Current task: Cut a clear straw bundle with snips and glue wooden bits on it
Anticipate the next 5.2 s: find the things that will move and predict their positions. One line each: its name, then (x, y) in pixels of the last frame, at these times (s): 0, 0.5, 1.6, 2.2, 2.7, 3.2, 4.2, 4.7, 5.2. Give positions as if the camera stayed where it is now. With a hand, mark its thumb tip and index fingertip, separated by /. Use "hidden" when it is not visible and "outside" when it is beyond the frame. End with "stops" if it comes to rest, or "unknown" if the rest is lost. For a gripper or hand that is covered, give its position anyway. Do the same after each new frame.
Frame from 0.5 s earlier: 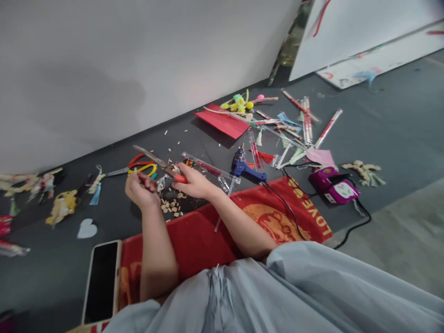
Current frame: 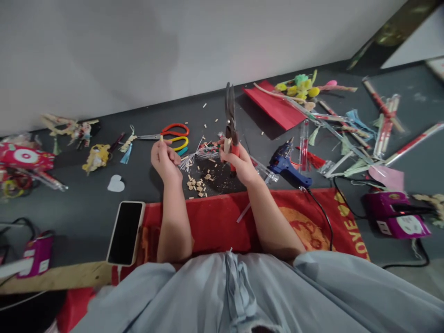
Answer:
red-handled metal snips: (232, 131) (201, 151) (208, 158) (202, 158) (202, 159) (202, 160) (200, 159) (205, 153) (208, 143)
small wooden stick piece: (162, 138) (172, 140) hidden (174, 138) (174, 139) (174, 139) (175, 137) (182, 123) (193, 115)
left hand: (162, 140)/(169, 145) (171, 145)/(176, 142) (178, 146)/(179, 146) (173, 145)/(173, 143) (171, 142)/(173, 144) (172, 142)/(173, 145) (171, 137)/(172, 147) (190, 141)/(197, 137) (226, 170)/(222, 154)
right hand: (221, 154)/(219, 145) (213, 169)/(211, 153) (207, 171)/(211, 170) (203, 174)/(207, 172) (202, 175)/(205, 172) (202, 175)/(206, 172) (201, 174)/(211, 174) (200, 167)/(210, 167) (206, 161)/(210, 156)

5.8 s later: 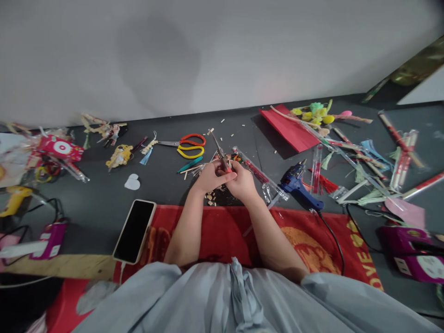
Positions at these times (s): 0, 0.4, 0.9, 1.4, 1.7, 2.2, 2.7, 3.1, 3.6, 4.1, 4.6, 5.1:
red-handled metal snips: (221, 155) (217, 161) (213, 164) (212, 167) (211, 168) (210, 169) (210, 170) (213, 168) (220, 163) (220, 157) stops
small wooden stick piece: (211, 131) (202, 138) (196, 144) (193, 146) (193, 147) (192, 149) (192, 148) (194, 146) (206, 134) stops
left hand: (237, 178)/(232, 171) (199, 149)/(198, 143) (194, 148)/(192, 148) (191, 152)/(193, 151) (192, 153)/(196, 152) (189, 153)/(195, 162) (189, 153)/(196, 160) (191, 151)/(197, 160) (222, 163)/(219, 151) (236, 173)/(233, 165) (236, 174)/(233, 165) (237, 176)/(232, 160)
right hand: (221, 173)/(222, 164) (217, 177)/(224, 176) (214, 181)/(221, 179) (213, 183)/(220, 182) (212, 183)/(219, 183) (211, 186)/(216, 183) (211, 187)/(214, 181) (213, 184)/(221, 182) (216, 176)/(221, 177) (222, 177)/(220, 172) (222, 177)/(222, 175) (222, 177)/(221, 168)

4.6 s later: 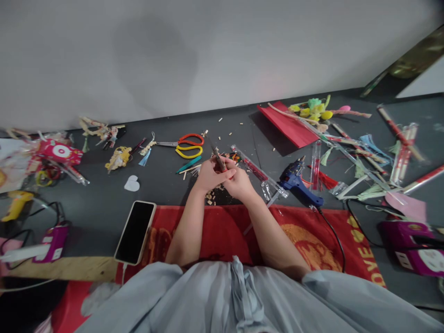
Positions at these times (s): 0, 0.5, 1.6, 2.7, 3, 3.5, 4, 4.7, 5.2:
red-handled metal snips: (218, 156) (217, 155) (212, 164) (211, 171) stops
small wooden stick piece: (205, 133) (204, 132) (191, 147) (189, 154) (189, 153) (190, 151) (191, 150) stops
left hand: (234, 173)/(231, 164) (235, 174)/(230, 158) (193, 150)/(195, 153) (191, 156)/(188, 160) (190, 156)/(188, 160) (190, 152)/(190, 159) (188, 151)/(191, 158) stops
right hand: (221, 176)/(220, 174) (220, 176)/(220, 167) (216, 181)/(219, 166) (213, 186)/(222, 182) stops

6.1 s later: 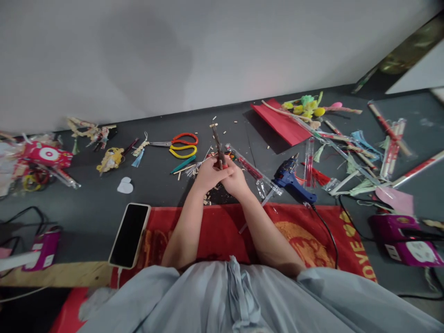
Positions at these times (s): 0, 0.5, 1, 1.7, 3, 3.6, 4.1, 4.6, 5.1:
red-handled metal snips: (220, 151) (218, 152) (216, 153) (202, 169) (200, 169) (206, 175) (205, 173) (205, 169) (206, 170)
small wooden stick piece: (214, 125) (211, 128) (208, 128) (184, 145) (185, 149) (186, 160) (183, 158) (184, 154) (184, 153)
left hand: (234, 169)/(231, 160) (234, 170)/(230, 164) (233, 168)/(229, 161) (179, 152)/(186, 146) (178, 149)/(188, 150) (186, 164)/(190, 159) (182, 161)/(189, 157) (184, 157)/(190, 154) (185, 158)/(190, 153)
right hand: (215, 170)/(214, 164) (217, 171)/(214, 168) (216, 172)/(215, 167) (204, 188)/(207, 185) (204, 192)/(206, 190) (215, 196)/(216, 194) (210, 195)/(211, 195) (209, 193)/(211, 193) (209, 191)/(215, 191)

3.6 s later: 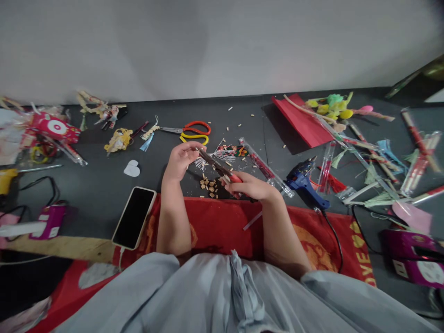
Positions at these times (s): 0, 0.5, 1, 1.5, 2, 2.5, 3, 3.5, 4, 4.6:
red-handled metal snips: (218, 166) (217, 165) (218, 161) (218, 161) (219, 161) (223, 161) (223, 166) (222, 165) (223, 161) (221, 157)
small wooden stick piece: (199, 148) (197, 146) (198, 141) (198, 141) (198, 141) (206, 136) (204, 147) (203, 145) (204, 140) (206, 133)
left hand: (199, 153)/(203, 148) (196, 149)/(203, 146) (198, 145)/(204, 142) (199, 146)/(203, 142) (199, 146)/(203, 142) (204, 146)/(203, 135) (202, 154)/(204, 147) (204, 151)/(205, 145) (204, 146)/(208, 142) (202, 141)/(206, 134)
right hand: (225, 189)/(226, 187) (220, 187)/(221, 188) (220, 186)/(221, 185) (220, 183)/(225, 184) (220, 182)/(229, 184) (225, 180)/(232, 178) (229, 185)/(232, 184) (227, 189)/(222, 184) (228, 189)/(223, 184) (222, 180)/(225, 180)

